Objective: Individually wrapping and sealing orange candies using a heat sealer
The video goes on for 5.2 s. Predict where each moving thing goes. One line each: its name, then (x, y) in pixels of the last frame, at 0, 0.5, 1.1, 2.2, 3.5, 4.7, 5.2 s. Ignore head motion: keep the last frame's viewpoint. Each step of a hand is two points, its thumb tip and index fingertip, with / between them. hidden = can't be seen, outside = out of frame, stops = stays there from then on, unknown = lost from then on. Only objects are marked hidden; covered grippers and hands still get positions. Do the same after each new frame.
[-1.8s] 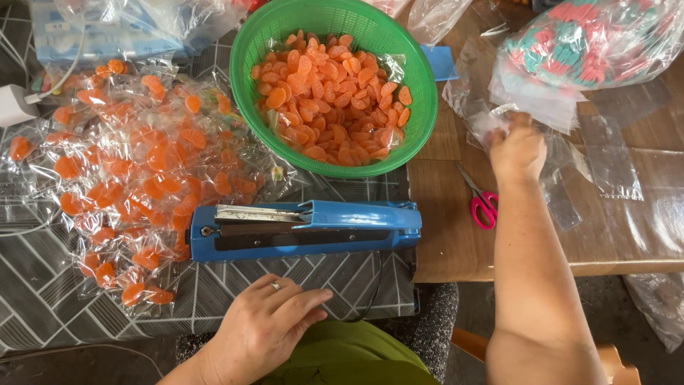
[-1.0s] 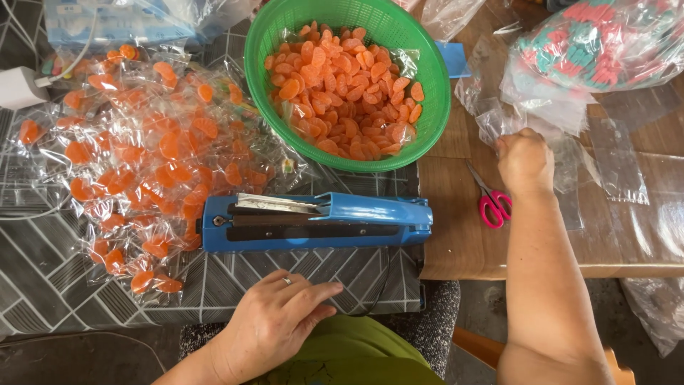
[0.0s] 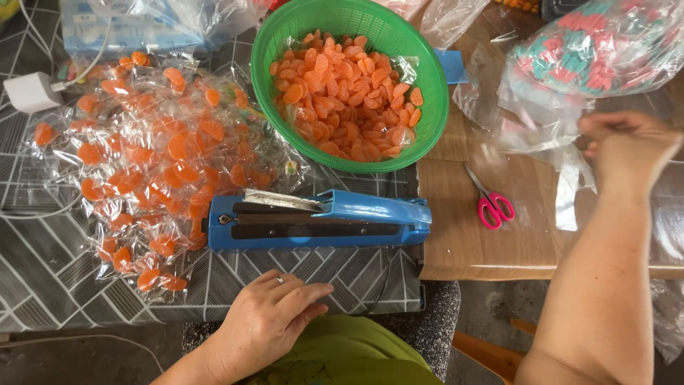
long clear plastic sleeve: (534, 139) (477, 190) (361, 293) (341, 294) (326, 302) (331, 281) (331, 226)
left hand: (324, 303)/(329, 288) (340, 311)/(343, 292) (354, 290)/(350, 289) (339, 286)/(342, 277) (327, 283)/(335, 258) (326, 295)/(327, 292) (325, 303)/(328, 296)

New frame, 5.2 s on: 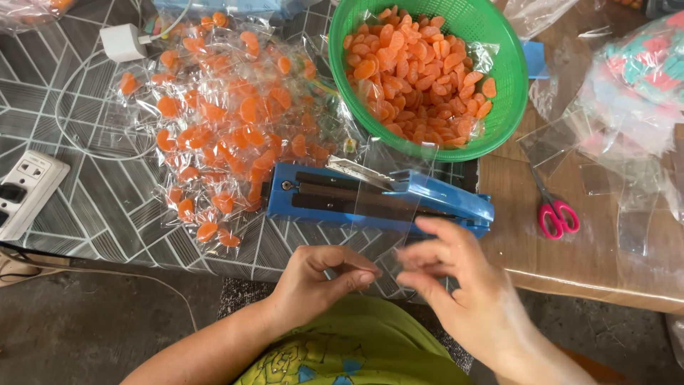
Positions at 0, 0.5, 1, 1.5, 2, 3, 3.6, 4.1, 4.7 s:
long clear plastic sleeve: (388, 203) (383, 219) (336, 224) (356, 160) (360, 157) (383, 147) stops
orange candy slice: hidden (357, 290) (368, 287) (334, 223) (354, 213) (376, 212) (382, 209) stops
blue heat sealer: (379, 200) (379, 200) (379, 200) (379, 200) (379, 200) (370, 189) (376, 190) stops
left hand: (373, 278)/(377, 272) (367, 278)/(380, 246) (368, 267)/(375, 257) (348, 162)/(349, 144) (323, 193)/(326, 187) (372, 231)/(374, 216) (379, 229)/(385, 211) (376, 231)/(386, 212) (378, 224)/(385, 213)
right hand: (411, 279)/(426, 220) (674, 279)/(659, 280) (381, 274)/(380, 270) (323, 263)/(338, 206) (325, 262)/(359, 187) (394, 159)/(395, 76) (356, 164)/(367, 96) (351, 161)/(361, 103) (352, 155)/(359, 105)

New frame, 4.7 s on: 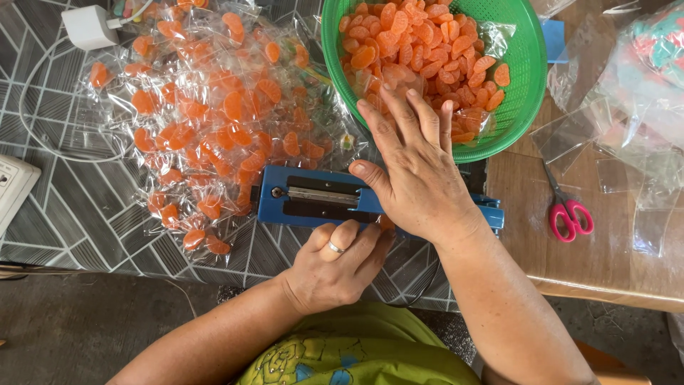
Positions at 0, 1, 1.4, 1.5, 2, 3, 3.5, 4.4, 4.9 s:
long clear plastic sleeve: (387, 153) (378, 153) (378, 152) (378, 152) (383, 158) (389, 163) (388, 164) (390, 162) (394, 168)
left hand: (381, 243)/(388, 229) (378, 242)/(383, 232) (381, 238)/(384, 231) (381, 237)/(385, 231) (379, 249)/(385, 235) (374, 258)/(382, 257) (370, 248)/(377, 260) (370, 236)/(370, 255) (381, 238)/(372, 250)
right hand: (352, 164)/(361, 106) (348, 165)/(364, 100) (350, 165)/(364, 99) (350, 163)/(364, 99) (369, 155)/(388, 87) (422, 253)/(411, 216) (411, 243)/(379, 207) (444, 253)/(409, 215) (435, 257)/(417, 227)

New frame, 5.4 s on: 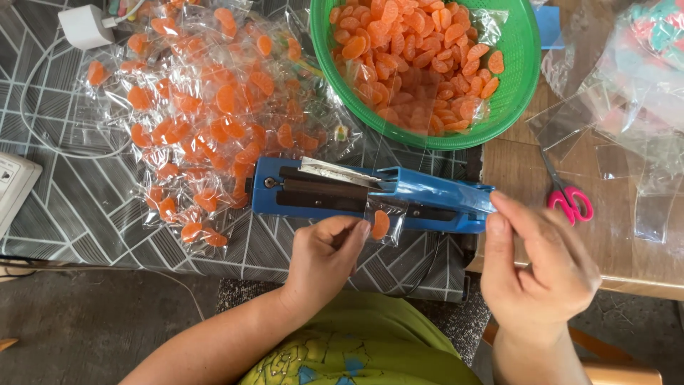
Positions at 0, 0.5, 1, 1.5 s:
long clear plastic sleeve: (400, 158) (389, 162) (382, 162) (382, 160)
right hand: (498, 208)/(499, 199) (376, 142)/(399, 49) (352, 144)/(372, 63) (349, 141)/(367, 70)

